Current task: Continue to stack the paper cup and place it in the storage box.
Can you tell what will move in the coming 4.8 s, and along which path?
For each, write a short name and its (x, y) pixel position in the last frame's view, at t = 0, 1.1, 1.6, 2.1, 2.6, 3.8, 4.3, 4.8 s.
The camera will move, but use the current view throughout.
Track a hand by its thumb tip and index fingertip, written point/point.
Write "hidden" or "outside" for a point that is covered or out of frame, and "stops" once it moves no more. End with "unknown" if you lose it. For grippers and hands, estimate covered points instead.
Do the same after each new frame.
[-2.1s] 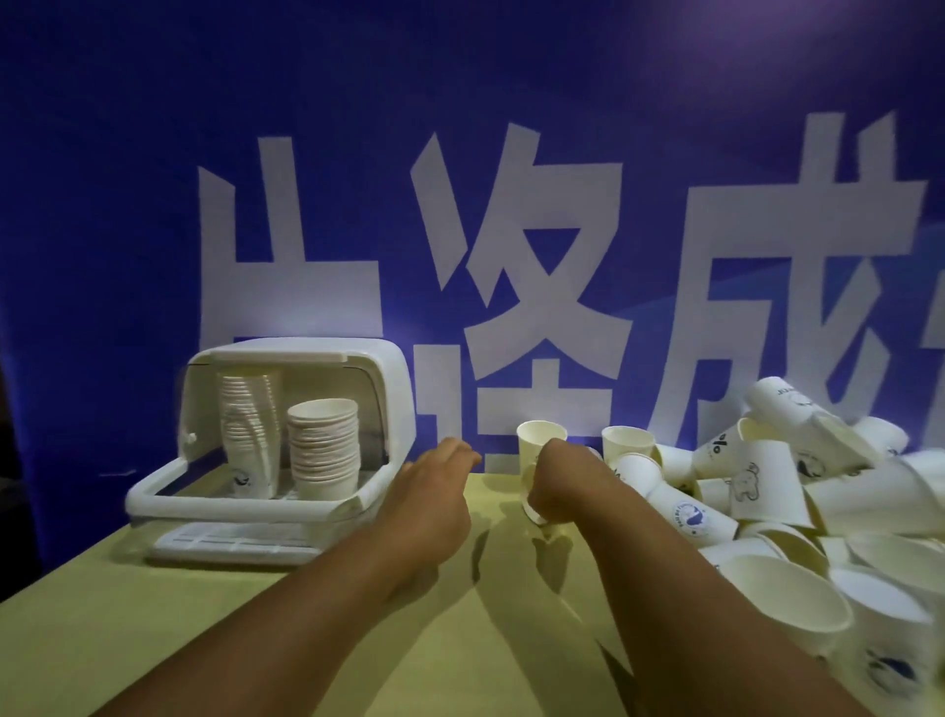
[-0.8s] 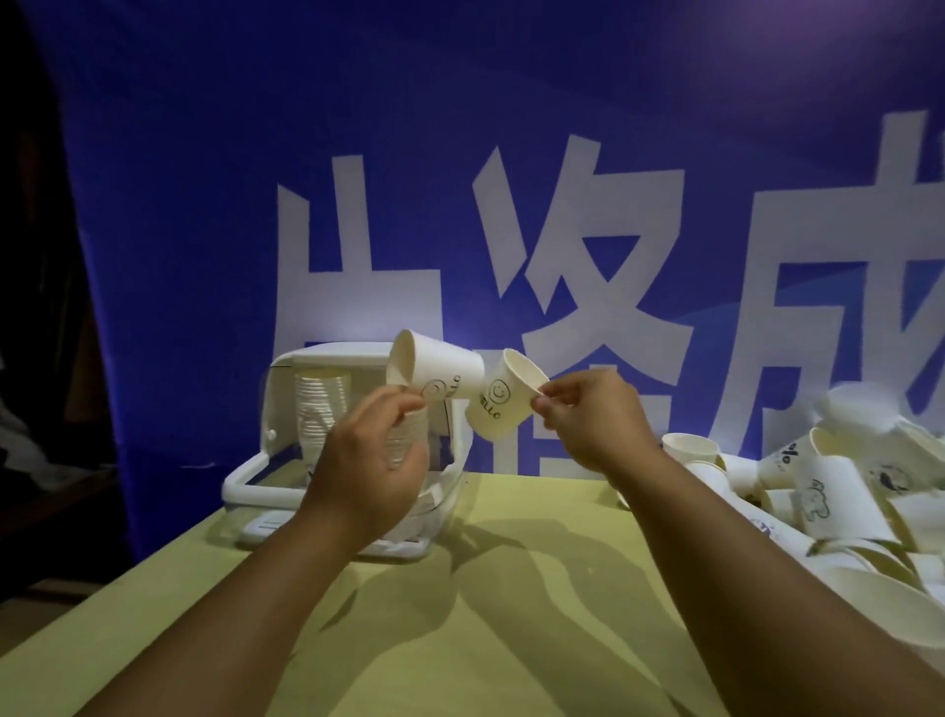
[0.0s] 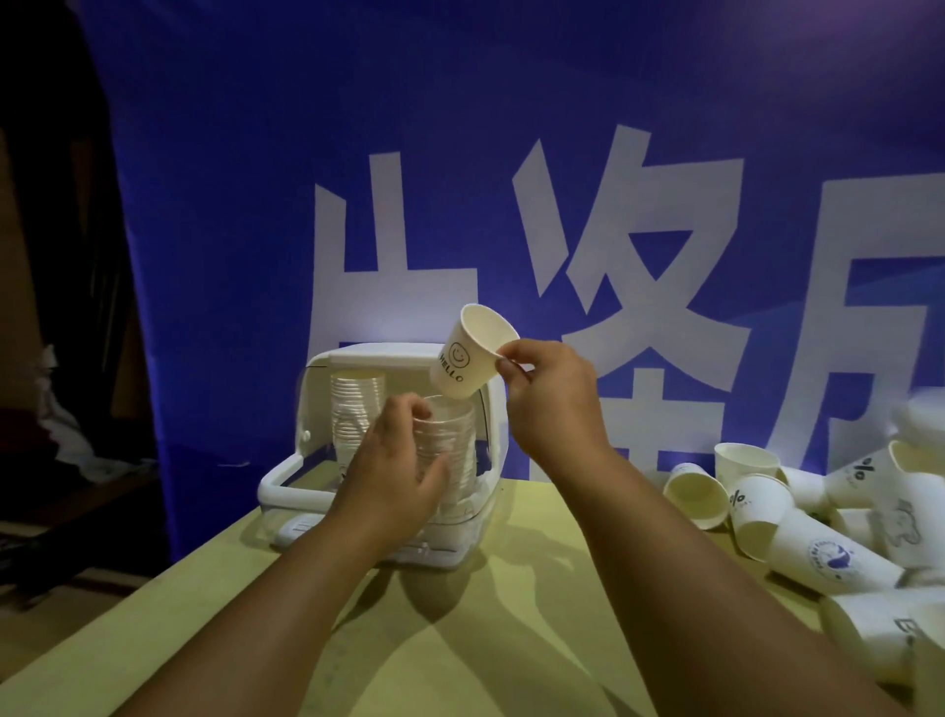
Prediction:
white paper cup with smiley print: (472, 352) (433, 411) hidden hidden hidden hidden hidden hidden
tall stack of white paper cups: (450, 461) (434, 452) (405, 427) (395, 427) (405, 424) stops
white paper cup with small print: (695, 495) (695, 495) (695, 495) (695, 495) (695, 495) (660, 495) (581, 469) (443, 452)
white paper cup with percent sign: (760, 513) (760, 513) (760, 513) (760, 513) (760, 513) (764, 502) (664, 460) (526, 407)
left hand: (452, 454)/(431, 406) (442, 454)/(413, 396) (394, 446)/(387, 406) (389, 451)/(392, 430) (439, 461)/(441, 468) (638, 528)/(645, 482) (562, 475)/(553, 470) (418, 432)/(418, 445)
right hand: (502, 357)/(499, 344) (453, 451)/(461, 383) (408, 443)/(419, 396) (414, 454)/(407, 432) (514, 465)/(507, 462) (722, 572)/(731, 520) (670, 496)/(679, 466) (506, 438)/(555, 365)

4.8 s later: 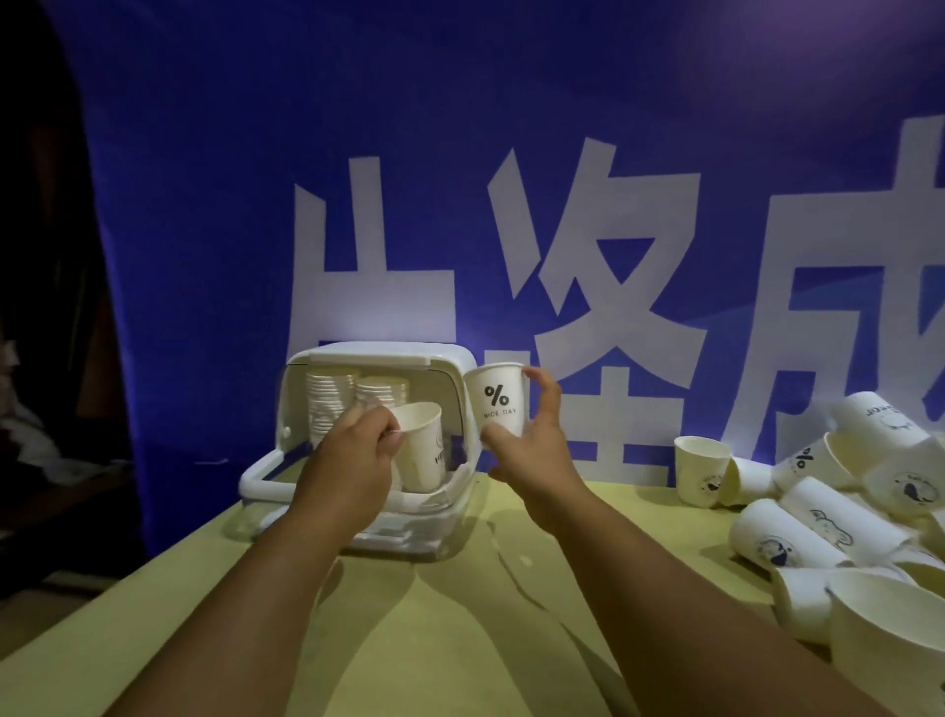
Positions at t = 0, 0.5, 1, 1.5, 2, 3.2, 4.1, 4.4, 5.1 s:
white paper cup with small print: (419, 445) (421, 485) (419, 514) hidden hidden hidden hidden hidden hidden
white paper cup with percent sign: (498, 402) (465, 416) (418, 454) (425, 469) hidden hidden hidden hidden hidden
white paper cup with blue whale logo: (783, 541) (783, 541) (783, 541) (783, 541) hidden (580, 470) (406, 434) (429, 462) hidden
white paper cup with blue whale logo: (908, 480) (908, 480) (908, 480) (908, 480) (908, 480) (682, 425) (483, 393) (450, 399) (420, 463)
left hand: (396, 427)/(396, 439) (405, 469)/(409, 481) (397, 455)/(395, 410) (412, 459)/(413, 456) (627, 494)/(628, 510) (583, 475)/(591, 462) (401, 450)/(397, 446) (419, 468)/(411, 478) (408, 474)/(401, 439)
right hand: (480, 431)/(525, 363) (448, 436)/(478, 392) (428, 459)/(430, 436) (441, 459)/(448, 451) (699, 475)/(703, 472) (720, 430)/(709, 418) (499, 384)/(505, 366) (468, 388)/(463, 376) (431, 461)/(427, 456)

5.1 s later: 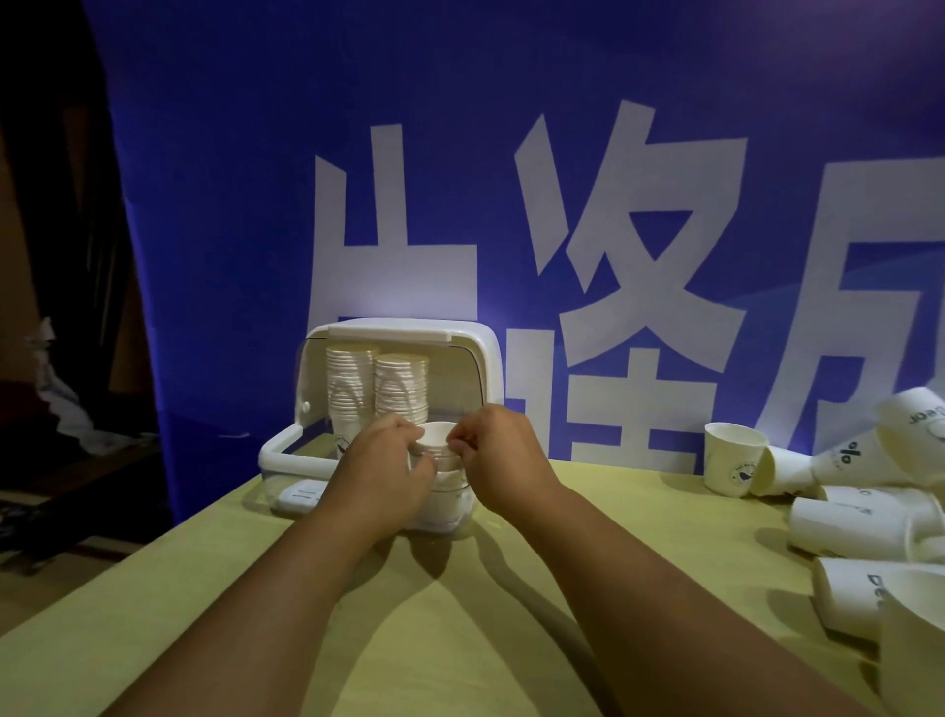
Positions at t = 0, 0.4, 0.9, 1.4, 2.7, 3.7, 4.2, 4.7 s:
white paper cup with elephant drawing: (849, 529) (849, 529) (849, 529) (859, 529) (792, 477) (428, 394) (451, 433) hidden
white paper cup with bear print: (916, 429) (916, 429) (916, 429) (918, 426) (864, 436) (518, 349) (475, 354) (450, 404)
left hand: (428, 452)/(421, 416) (495, 467)/(497, 456) (740, 512)/(742, 493) (818, 549)/(826, 477) (832, 510)/(751, 435) (418, 406)/(420, 422) (462, 442)/(445, 428) (463, 445)/(428, 358)
right hand: (451, 439)/(447, 434) (520, 445)/(522, 443) (842, 459)/(838, 447) (923, 473)/outside (884, 453)/(923, 394) (551, 342)/(557, 338) (501, 367)/(502, 355) (465, 414)/(460, 379)

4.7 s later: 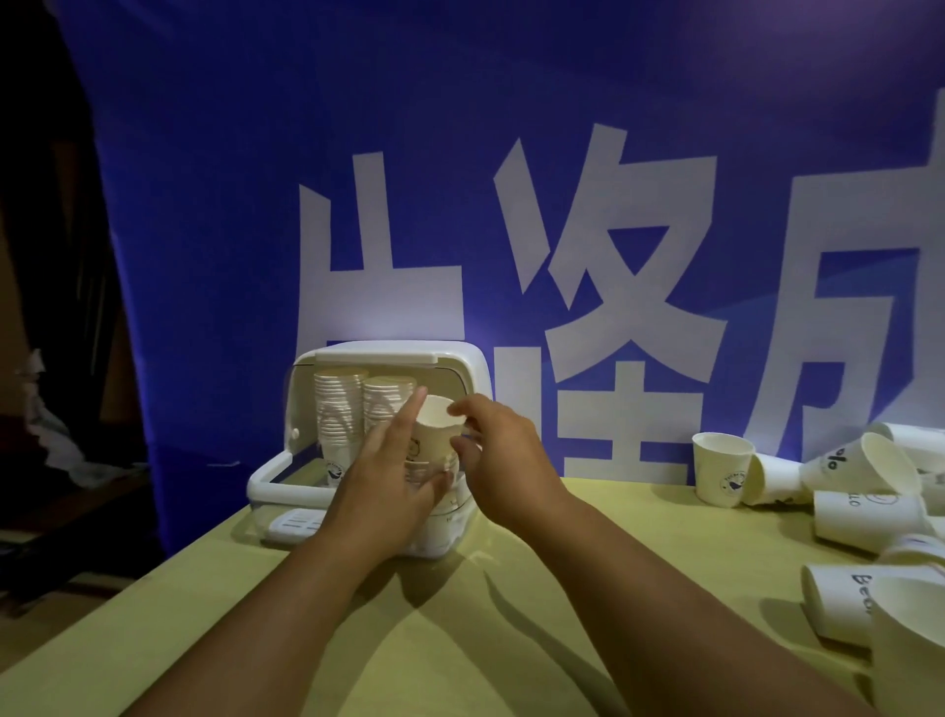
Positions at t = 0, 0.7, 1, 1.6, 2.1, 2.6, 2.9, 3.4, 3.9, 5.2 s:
white paper cup with bear print: (856, 600) (856, 600) (860, 601) (867, 603) (807, 582) (514, 420) (410, 393) (426, 455) hidden hidden
white paper cup with percent sign: (911, 646) (911, 646) (911, 646) outside (935, 598) (620, 457) (534, 394) (466, 376) (436, 417) hidden
left hand: (452, 467)/(413, 382) (477, 472)/(476, 469) (659, 576)/(656, 571) (887, 652)/(873, 538) (840, 634)/(834, 506) (551, 461)/(492, 418) (408, 421)/(404, 430) (439, 462)/(422, 449) (450, 470)/(397, 385) (782, 653)/(779, 608)
right hand: (452, 436)/(446, 401) (537, 476)/(535, 469) (791, 559)/(773, 536) outside outside (661, 479)/(660, 458) (557, 416)/(562, 397) (489, 390)/(491, 372) (451, 453)/(447, 420) outside

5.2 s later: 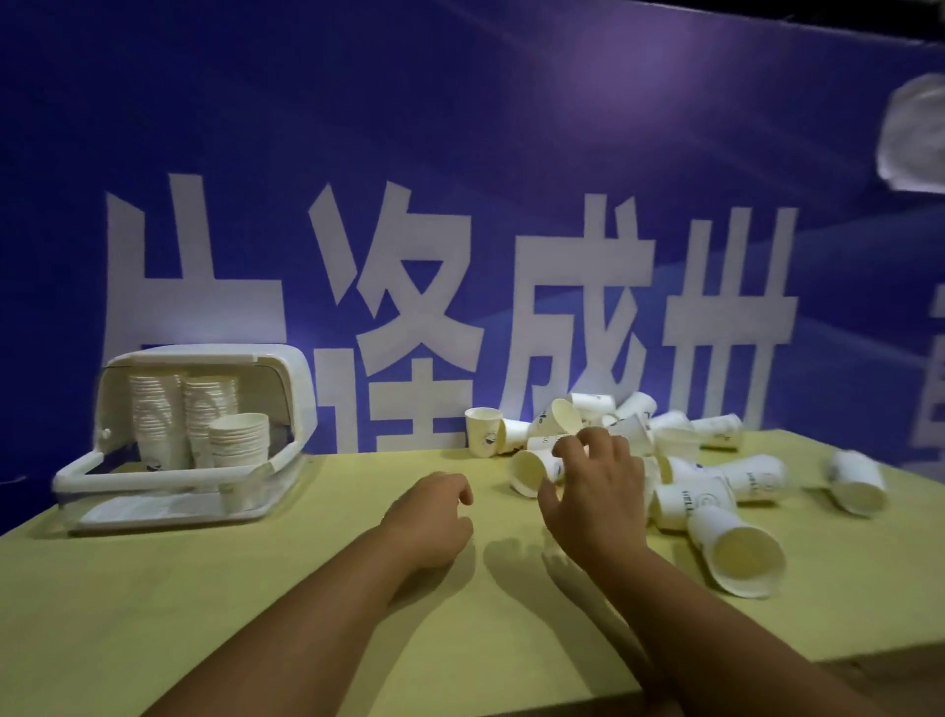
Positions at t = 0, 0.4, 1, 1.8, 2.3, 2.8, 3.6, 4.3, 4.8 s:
white paper cup with dark print: (537, 470) (537, 470) (510, 470) (286, 396) (219, 396) (226, 405) hidden hidden hidden
white paper cup with blue whale logo: hidden (595, 491) (579, 490) (390, 424) (304, 356) (279, 354) (241, 402) (246, 414) hidden
left hand: (469, 516)/(473, 495) (504, 510)/(519, 471) (491, 497)/(500, 448) (270, 418)/(266, 417) (188, 409)/(194, 413) (211, 422)/(209, 413) (264, 445)/(202, 393) (250, 448)/(230, 419) (395, 498)/(394, 509)
right hand: (542, 483)/(556, 454) (576, 502)/(604, 461) (566, 493)/(596, 452) (359, 442)/(405, 395) (319, 362)/(317, 363) (289, 365)/(287, 359) (251, 403)/(253, 399) (296, 429)/(304, 420) (498, 485)/(503, 466)

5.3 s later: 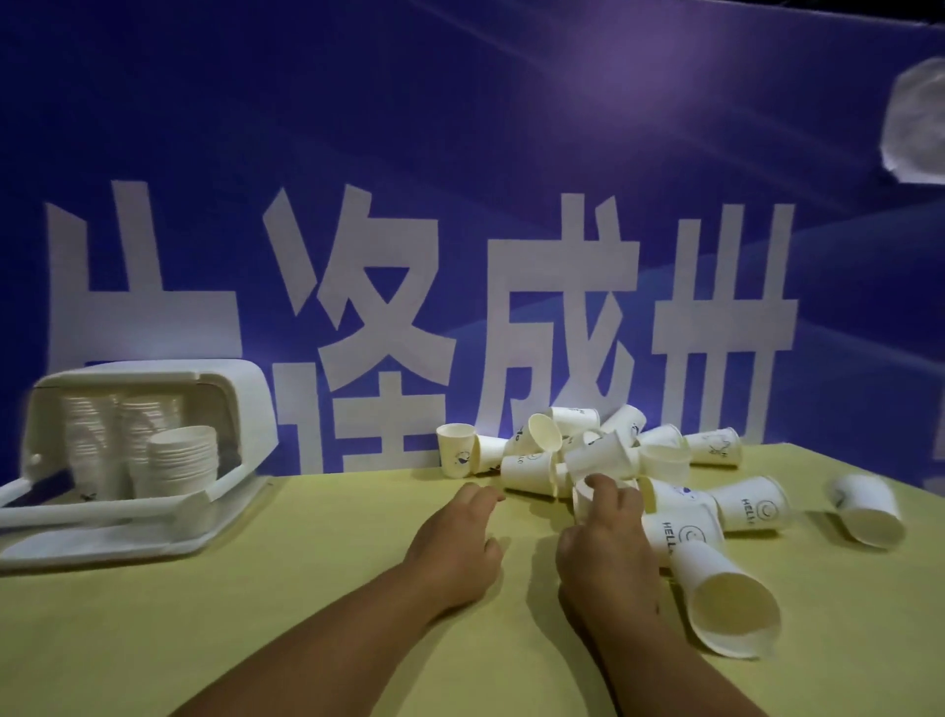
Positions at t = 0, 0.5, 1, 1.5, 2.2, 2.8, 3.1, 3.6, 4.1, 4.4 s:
white paper cup with smiley print: (530, 473) (535, 469) (458, 467) (253, 429) (160, 419) hidden hidden hidden hidden hidden
white paper cup with blue whale logo: (594, 498) (601, 490) (577, 487) (363, 448) (233, 388) (175, 417) (177, 438) (174, 432) hidden hidden
white paper cup with percent sign: (534, 436) (534, 436) (534, 436) (534, 436) (534, 436) (534, 436) (534, 436) (534, 436) (534, 436) (522, 458)
left hand: (497, 532)/(506, 488) (527, 505)/(552, 462) (454, 488)/(444, 443) (217, 449)/(221, 449) (129, 430)/(131, 429) (200, 465)/(128, 397) (192, 462)/(161, 413) (207, 478)/(209, 462) (404, 498)/(410, 462) (450, 492)/(445, 421)
right hand: (582, 530)/(588, 483) (588, 513)/(587, 492) (572, 498)/(572, 498) (371, 455)/(375, 444) (249, 395)/(256, 386) (192, 432)/(190, 416) (198, 469)/(181, 429) (310, 448)/(315, 447) (488, 482)/(497, 454) (500, 475)/(504, 451)

